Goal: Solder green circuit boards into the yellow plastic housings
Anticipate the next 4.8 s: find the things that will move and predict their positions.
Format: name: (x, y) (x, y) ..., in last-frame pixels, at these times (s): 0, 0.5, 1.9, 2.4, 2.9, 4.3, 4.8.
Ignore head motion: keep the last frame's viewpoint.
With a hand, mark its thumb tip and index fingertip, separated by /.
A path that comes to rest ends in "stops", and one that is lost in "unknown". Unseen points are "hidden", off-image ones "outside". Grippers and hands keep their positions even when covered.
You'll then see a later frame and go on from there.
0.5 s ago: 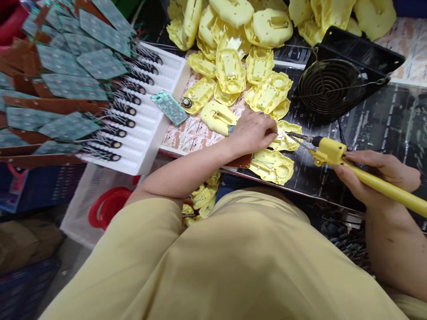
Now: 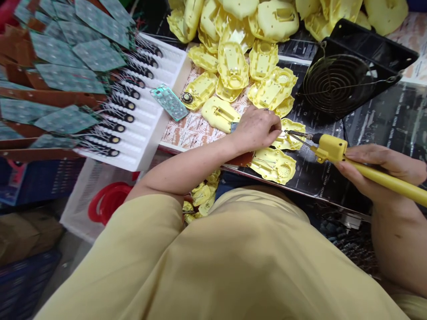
yellow soldering gun: hidden hidden hidden hidden (353, 157) (313, 155) hidden
yellow plastic housing: (289, 134) (288, 134) (194, 191) hidden hidden hidden hidden
yellow plastic housing: hidden hidden hidden hidden (271, 170) (279, 164) hidden
yellow plastic housing: (274, 88) (274, 88) hidden (278, 86) (282, 131) (275, 134) (269, 127)
left hand: (276, 130)/(276, 132) (275, 129)/(277, 132) (193, 203)/(190, 196) (270, 122)/(283, 92) (277, 146)/(288, 127) (265, 129)/(276, 113) (166, 82)/(179, 92)

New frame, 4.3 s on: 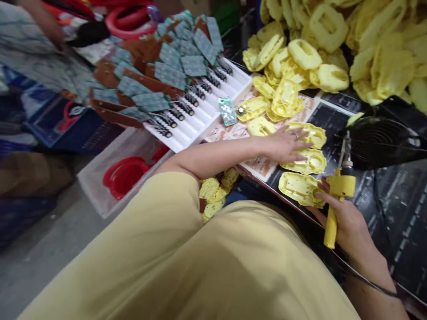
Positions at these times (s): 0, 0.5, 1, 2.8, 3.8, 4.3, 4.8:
yellow soldering gun: (339, 191) hidden hidden (355, 237) (359, 237) (361, 236) (351, 235)
yellow plastic housing: (302, 189) hidden hidden (297, 181) stops
left hand: (298, 154)/(308, 144) (232, 97)/(237, 105) (224, 86)/(221, 88) (287, 172)/(287, 175) (287, 172)/(285, 174) (291, 175)/(288, 177) (294, 172)/(285, 179)

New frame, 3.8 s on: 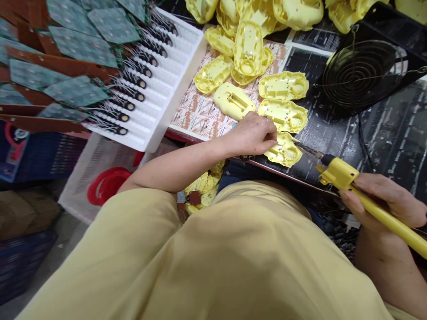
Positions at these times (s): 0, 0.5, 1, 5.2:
left hand: (270, 142)/(269, 145) (274, 143)/(272, 147) (276, 139)/(269, 150) (108, 36)/(99, 33)

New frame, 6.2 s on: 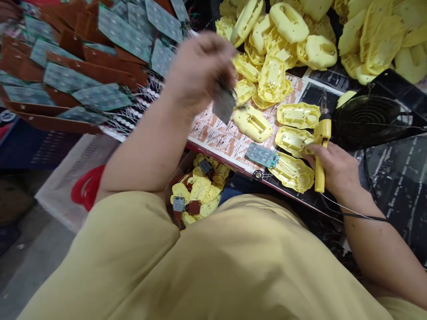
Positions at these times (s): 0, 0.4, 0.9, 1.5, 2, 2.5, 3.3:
yellow soldering gun: (322, 140) (338, 157) (348, 174) (360, 195) hidden hidden (378, 201)
yellow plastic housing: (295, 141) (306, 152) (310, 156) stops
green circuit board: (224, 103) (246, 119) (263, 132) (263, 133) (264, 133) (263, 132) (276, 143)
left hand: (240, 59)/(221, 62) (296, 143)/(296, 145) (299, 146)/(303, 149) (299, 147)/(300, 149) (300, 147)/(300, 150) (299, 148)/(299, 151) (304, 122)/(302, 123)
right hand: (304, 155)/(304, 149) (317, 169)/(317, 164) unknown

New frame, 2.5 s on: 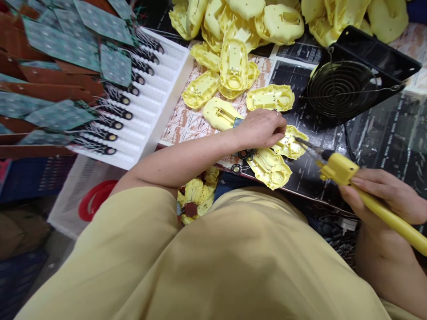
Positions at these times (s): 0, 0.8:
green circuit board: (238, 124) (250, 133)
left hand: (277, 134)/(279, 137) (273, 106)/(274, 106)

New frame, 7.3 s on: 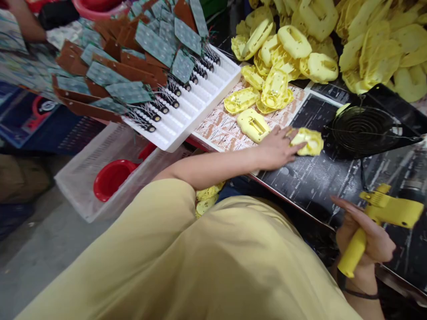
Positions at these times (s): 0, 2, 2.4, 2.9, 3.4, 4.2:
yellow soldering gun: (380, 213) (340, 176) (337, 176) (336, 174) (355, 152) (327, 180)
yellow plastic housing: (305, 141) (291, 175) (293, 175) (292, 175) (294, 175) (297, 175)
green circuit board: (182, 67) (182, 67) (182, 67) (192, 79) (270, 163) (263, 142)
left hand: (295, 158)/(306, 143) (207, 62)/(213, 81) (200, 50)/(196, 61) (203, 39)/(202, 60) (318, 150)/(294, 150) (289, 165)/(291, 170)
right hand: (341, 204)/(339, 197) (316, 177)/(316, 169) (318, 176)/(313, 175) (307, 177)/(311, 176) (296, 171)/(331, 164) (300, 188)/(303, 183)

